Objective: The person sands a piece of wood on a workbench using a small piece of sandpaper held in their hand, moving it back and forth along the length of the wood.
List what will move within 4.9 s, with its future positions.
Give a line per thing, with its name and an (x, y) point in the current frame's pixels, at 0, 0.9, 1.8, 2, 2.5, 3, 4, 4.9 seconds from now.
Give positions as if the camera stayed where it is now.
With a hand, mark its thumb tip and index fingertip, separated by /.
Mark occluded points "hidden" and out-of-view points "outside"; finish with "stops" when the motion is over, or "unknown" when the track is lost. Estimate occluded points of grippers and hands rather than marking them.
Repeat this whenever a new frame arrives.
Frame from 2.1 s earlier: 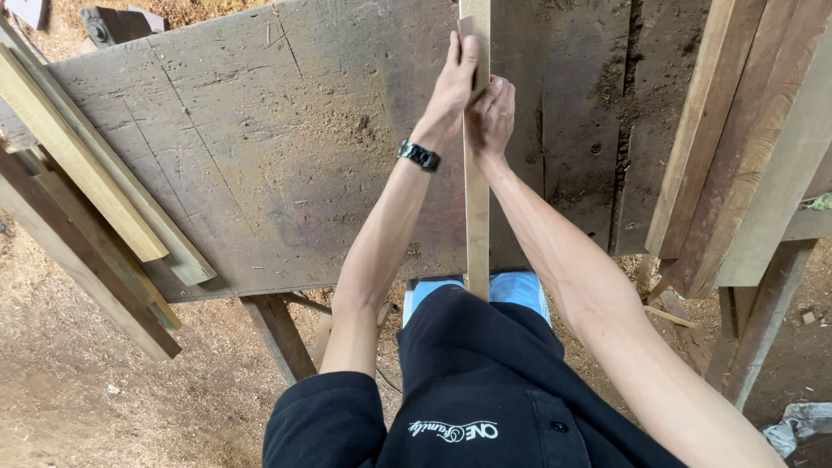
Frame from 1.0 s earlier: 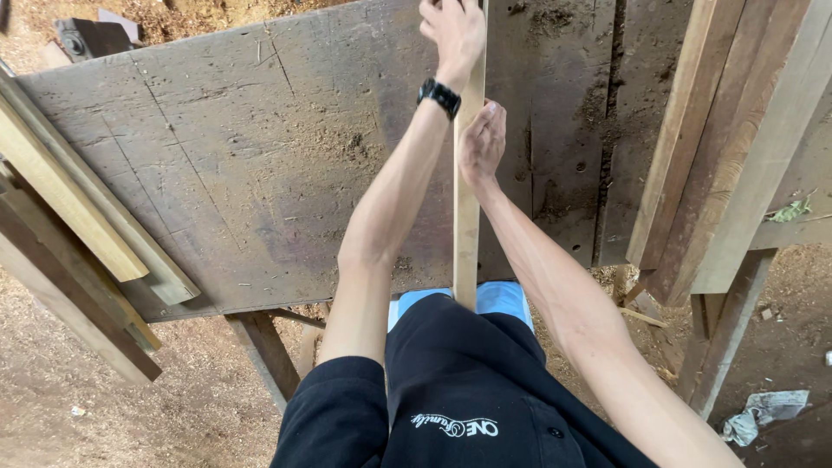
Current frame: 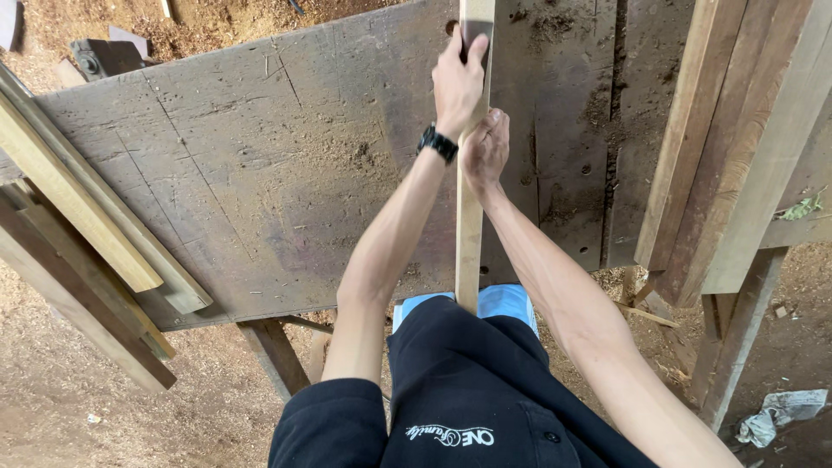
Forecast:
long pale wooden strip: (465, 166) (466, 155) (468, 133) (473, 162) (464, 135) (467, 129) (465, 176) (470, 131)
small dark sandpaper piece: (476, 35) (479, 9) (480, 55) (480, 65) outside (479, 8) (477, 70) outside
left hand: (479, 33)/(461, 18) (479, 16)/(464, 13) unknown

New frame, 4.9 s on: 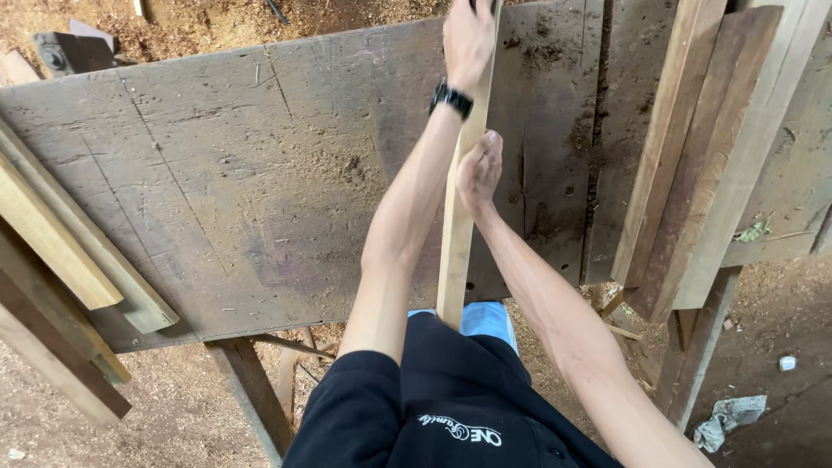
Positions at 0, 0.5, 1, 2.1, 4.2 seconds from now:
small dark sandpaper piece: (476, 5) (481, 48) (475, 24) hidden (488, 9)
left hand: outside/(478, 1) (484, 47)/(456, 30) (482, 23)/(474, 15) (489, 10)/(479, 11) (489, 7)/outside

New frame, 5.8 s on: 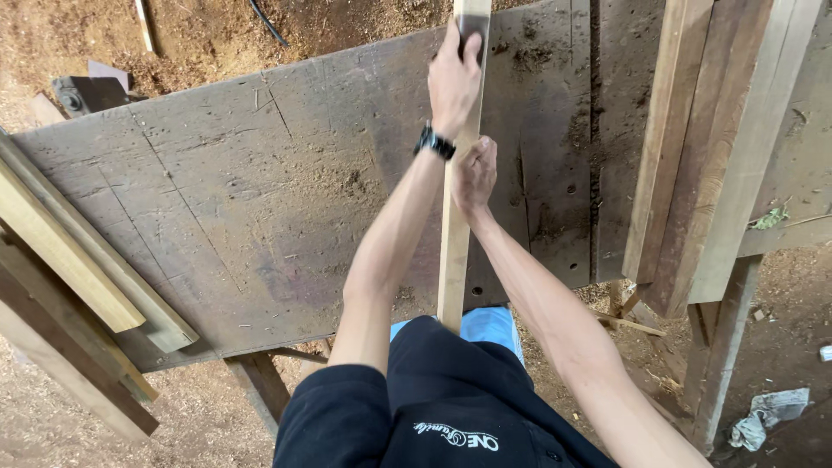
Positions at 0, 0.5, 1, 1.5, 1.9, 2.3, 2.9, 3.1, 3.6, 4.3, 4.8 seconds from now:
long pale wooden strip: (463, 153) (458, 160) (459, 153) (456, 158) (460, 185) (457, 175) (454, 206) (458, 223) (455, 216) (467, 206) (457, 224)
small dark sandpaper piece: (472, 32) (469, 47) (468, 68) (467, 89) (467, 106) (474, 36) (457, 107) (460, 142) (465, 95) (479, 121) (454, 190)
left hand: (471, 43)/(457, 26) (467, 53)/(453, 30) (479, 7)/(474, 27) (478, 11)/(467, 11) (466, 106)/(451, 76) (476, 27)/(469, 25) (459, 119)/(437, 95) (459, 150)/(443, 124) (464, 109)/(448, 84) (477, 128)/(458, 100) (452, 199)/(436, 174)
right hand: (480, 140)/(469, 150) (477, 143)/(465, 153) (482, 141)/(472, 148) (479, 142)/(469, 149) (478, 142)/(468, 148) (486, 141)/(473, 148) (460, 226)/(468, 210) (456, 230)/(462, 214) (455, 230)/(462, 219) (466, 223)/(470, 207) (452, 234)/(462, 206)

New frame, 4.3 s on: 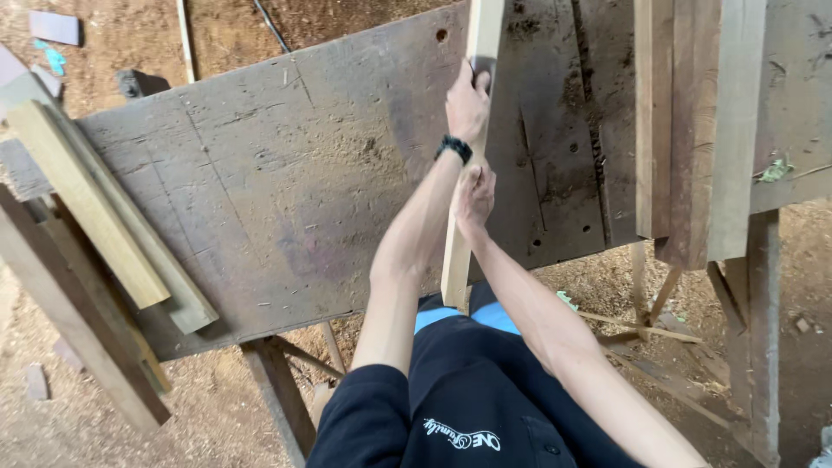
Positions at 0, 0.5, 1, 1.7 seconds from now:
long pale wooden strip: (474, 153) (465, 161) (457, 157) (457, 153)
small dark sandpaper piece: (482, 70) (463, 128) (441, 96) (438, 87)
left hand: (481, 75)/(464, 54) (460, 133)/(447, 118) (442, 104)/(421, 92) (438, 93)/(415, 83)
right hand: (474, 165)/(478, 159) (461, 167)/(470, 148) (458, 163)/(462, 156) (446, 168)/(464, 152)

